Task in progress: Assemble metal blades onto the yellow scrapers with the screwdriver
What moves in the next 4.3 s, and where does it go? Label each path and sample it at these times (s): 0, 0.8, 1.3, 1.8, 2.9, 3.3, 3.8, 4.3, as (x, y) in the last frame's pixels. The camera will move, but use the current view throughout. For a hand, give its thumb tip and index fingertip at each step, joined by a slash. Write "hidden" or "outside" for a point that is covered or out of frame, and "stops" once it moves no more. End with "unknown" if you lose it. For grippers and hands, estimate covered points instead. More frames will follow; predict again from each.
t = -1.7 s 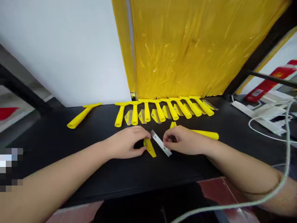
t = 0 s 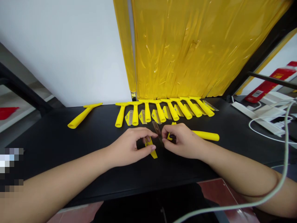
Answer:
metal blade: (158, 133) (155, 132) (157, 135) (155, 138) (157, 143) (157, 147) stops
left hand: (155, 148)/(159, 139) (157, 135)/(154, 139) (158, 138)/(157, 140) (155, 138)/(156, 140) (148, 136)/(148, 130) (146, 148)/(150, 148) (147, 148)/(150, 149) (150, 150)/(152, 148)
right hand: (165, 142)/(165, 142) (159, 144)/(158, 139) (158, 144)/(159, 139) (159, 139)/(159, 125) (160, 146)/(159, 140) (158, 146)/(155, 144) (157, 147)/(154, 145) (156, 148)/(154, 146)

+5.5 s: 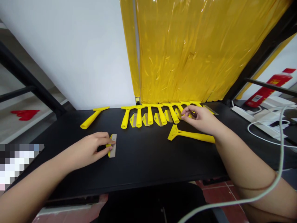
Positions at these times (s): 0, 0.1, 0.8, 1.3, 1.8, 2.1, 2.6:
metal blade: (113, 146) (114, 142) (120, 121) stops
small yellow clamp plate: (110, 147) (111, 143) (117, 123) (118, 123) stops
yellow scraper handle without blade: (191, 135) (191, 135) (191, 135) (192, 135) (180, 130) (169, 126) (109, 103)
right hand: (182, 118)/(183, 116) (182, 117)/(183, 115) (183, 124)/(185, 121) (187, 138)/(188, 130) (173, 130)/(176, 131) (169, 123)/(165, 127) (166, 135)/(160, 135)

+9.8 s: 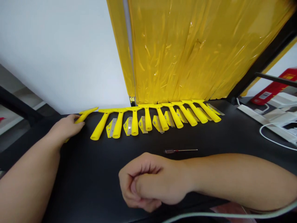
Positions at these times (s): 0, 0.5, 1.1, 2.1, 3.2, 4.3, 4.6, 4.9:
yellow scraper with blade: (81, 118) (80, 106) (149, 141) (153, 148) stops
small red-handled screwdriver: (177, 151) (176, 145) (175, 139) (169, 127) (171, 130) (167, 127) (166, 126) (164, 126)
left hand: (85, 122)/(77, 118) (83, 113)/(77, 106) (138, 144)/(152, 141) (145, 155)/(163, 149) (146, 154)/(162, 149) stops
right hand: (129, 204)/(135, 205) (168, 152)/(166, 148) (178, 145)/(173, 143) (169, 122)/(169, 114) (169, 131)/(171, 121) (168, 118)/(167, 118) (167, 112)/(163, 115) (164, 111)/(165, 118)

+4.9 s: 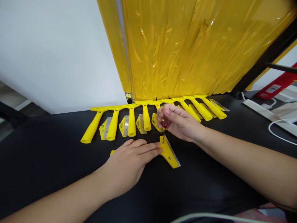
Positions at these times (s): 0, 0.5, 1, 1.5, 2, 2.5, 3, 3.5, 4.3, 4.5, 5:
small red-handled screwdriver: (165, 127) (167, 128) (165, 131) (166, 131) (169, 129) (168, 128) (168, 132) (167, 131) (167, 132) (168, 133) (170, 130)
right hand: (165, 110)/(166, 118) (167, 112)/(169, 118) (169, 110)/(168, 114) (170, 111)/(172, 117) (171, 113)/(176, 117) (172, 111)/(171, 121) (173, 105)/(173, 119) (173, 108)/(178, 117) stops

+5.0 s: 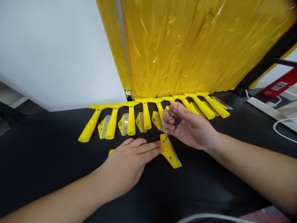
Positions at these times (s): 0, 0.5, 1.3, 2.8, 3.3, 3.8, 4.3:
small red-handled screwdriver: (172, 129) (169, 128) (170, 130) (180, 148) (176, 151) (178, 143) (181, 141)
right hand: (175, 107)/(179, 115) (174, 108)/(171, 120) (176, 108)/(176, 120) (179, 158)/(183, 150) (178, 133)/(181, 137) (182, 130)/(183, 134) (187, 137)/(182, 138)

